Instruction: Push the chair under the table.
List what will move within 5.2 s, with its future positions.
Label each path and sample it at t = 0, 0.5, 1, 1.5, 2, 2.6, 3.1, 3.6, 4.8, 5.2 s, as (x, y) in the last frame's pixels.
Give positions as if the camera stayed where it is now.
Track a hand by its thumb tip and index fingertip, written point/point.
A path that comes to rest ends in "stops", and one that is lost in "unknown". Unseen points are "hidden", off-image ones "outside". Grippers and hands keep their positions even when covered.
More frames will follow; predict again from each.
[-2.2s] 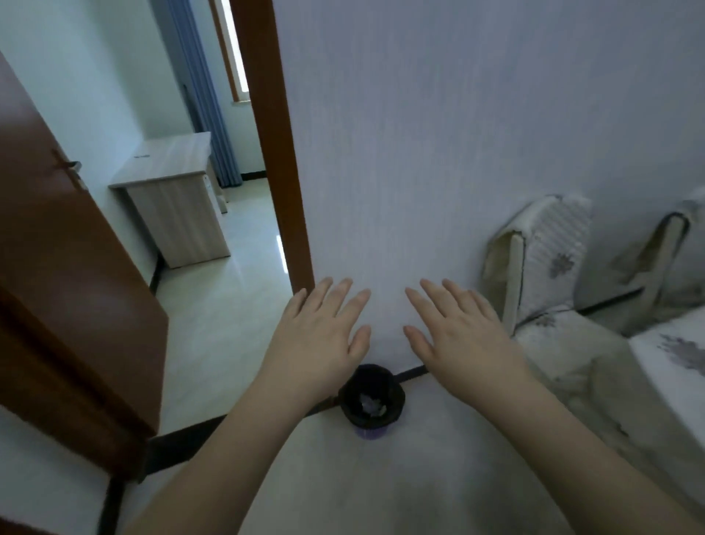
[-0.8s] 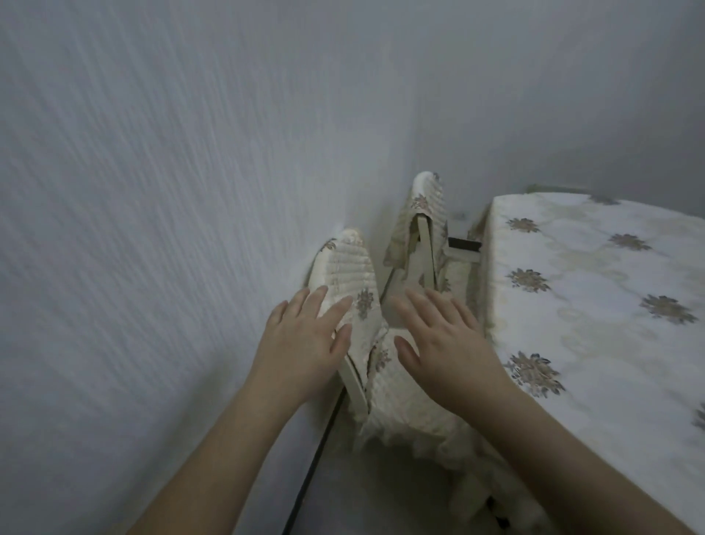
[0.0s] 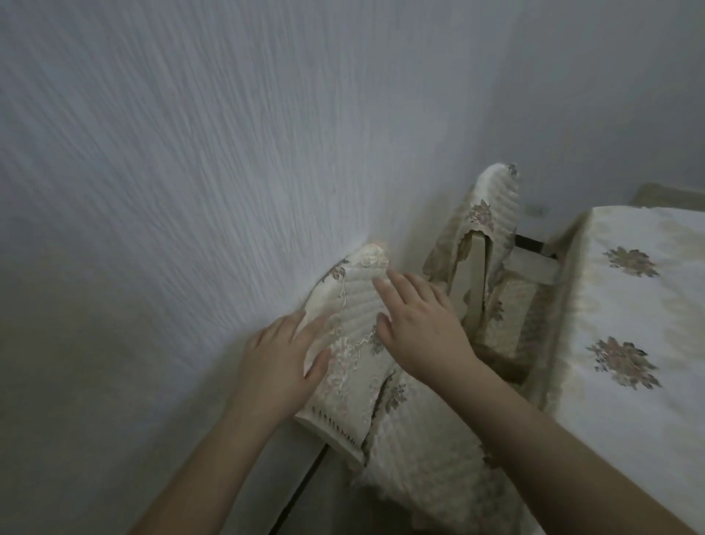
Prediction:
dining chair with quilted cream floral cover: (357, 353) (357, 353) (358, 344) (367, 343) (410, 336) (427, 336) (433, 344) (435, 348) (447, 335) (445, 332)
left hand: (326, 350)/(320, 323) (314, 339)/(295, 305) (331, 325)/(313, 304) (340, 327)/(336, 300) (388, 309)/(387, 289) (409, 318)/(407, 295) (418, 334)/(409, 308) (422, 333)/(414, 311) (439, 296)/(430, 278) (439, 294)/(431, 275)
right hand: (380, 313)/(379, 278) (333, 290)/(335, 263) (346, 286)/(343, 262) (360, 289)/(354, 259) (408, 282)/(400, 261) (428, 285)/(421, 266) (436, 295)/(428, 278) (440, 299)/(433, 266) (386, 360)/(424, 343) (386, 362)/(425, 342)

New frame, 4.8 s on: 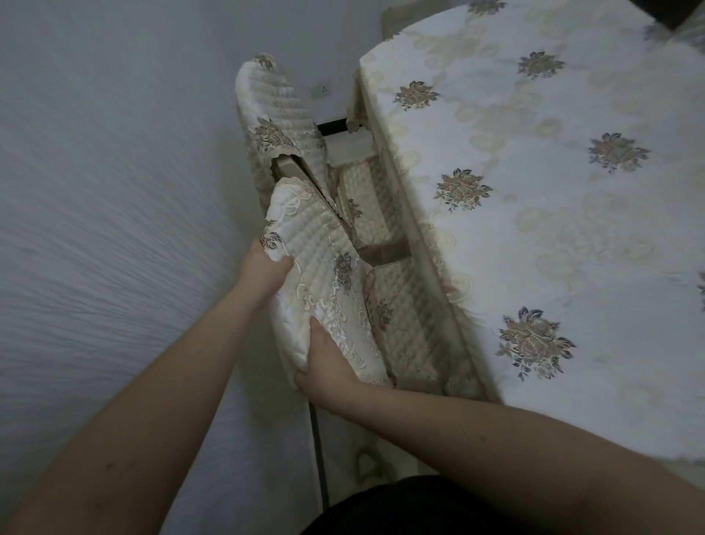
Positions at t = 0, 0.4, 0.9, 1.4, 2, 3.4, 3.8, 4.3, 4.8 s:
dining chair with quilted cream floral cover: (328, 285) (324, 285) (322, 281) (320, 281) (317, 282) (418, 368) stops
left hand: (292, 257)/(269, 244) (290, 256)/(268, 240) (292, 263)/(269, 242) (292, 264)/(270, 245) (292, 262)/(271, 245) outside outside unknown
right hand: (292, 367)/(313, 315) (293, 368)/(313, 313) (291, 374)/(315, 314) (293, 376)/(314, 313) (294, 374)/(314, 311) outside unknown

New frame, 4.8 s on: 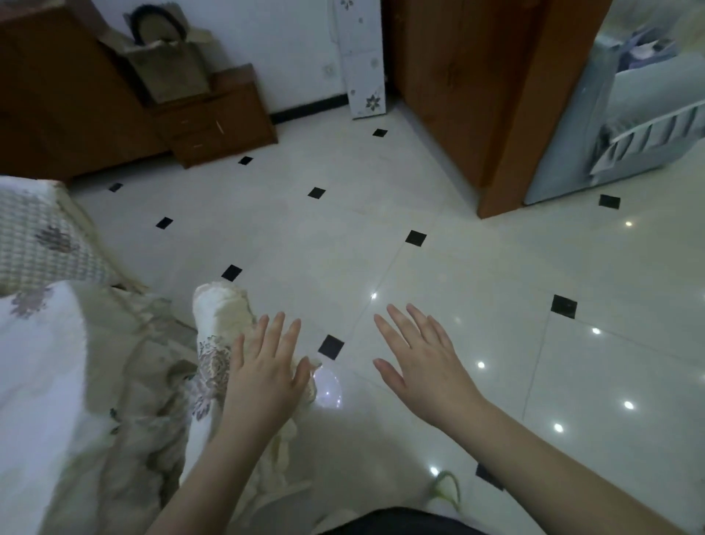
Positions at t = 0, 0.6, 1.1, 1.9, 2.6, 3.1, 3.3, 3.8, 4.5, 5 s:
dining chair with quilted cream floral cover: (218, 392) (218, 392) (218, 392) (226, 393) (226, 409) (223, 416) (223, 418) (219, 408) (223, 414) (224, 414)
left hand: (304, 357)/(292, 326) (227, 366)/(202, 346) (233, 370)/(191, 370) (238, 394)/(204, 403) (223, 430)/(192, 458) (222, 440)/(188, 462) (220, 440)/(186, 466) (215, 427)/(185, 452) (217, 435)/(191, 461) (217, 437)/(187, 451)
right hand: (380, 355)/(381, 316) (287, 333)/(275, 300) (249, 362)/(200, 332) (232, 352)/(207, 341) (223, 347)/(201, 346) (219, 349)/(200, 352) (219, 350)/(198, 355) (212, 339)/(191, 345) (211, 332)/(191, 347) (221, 341)/(198, 352)

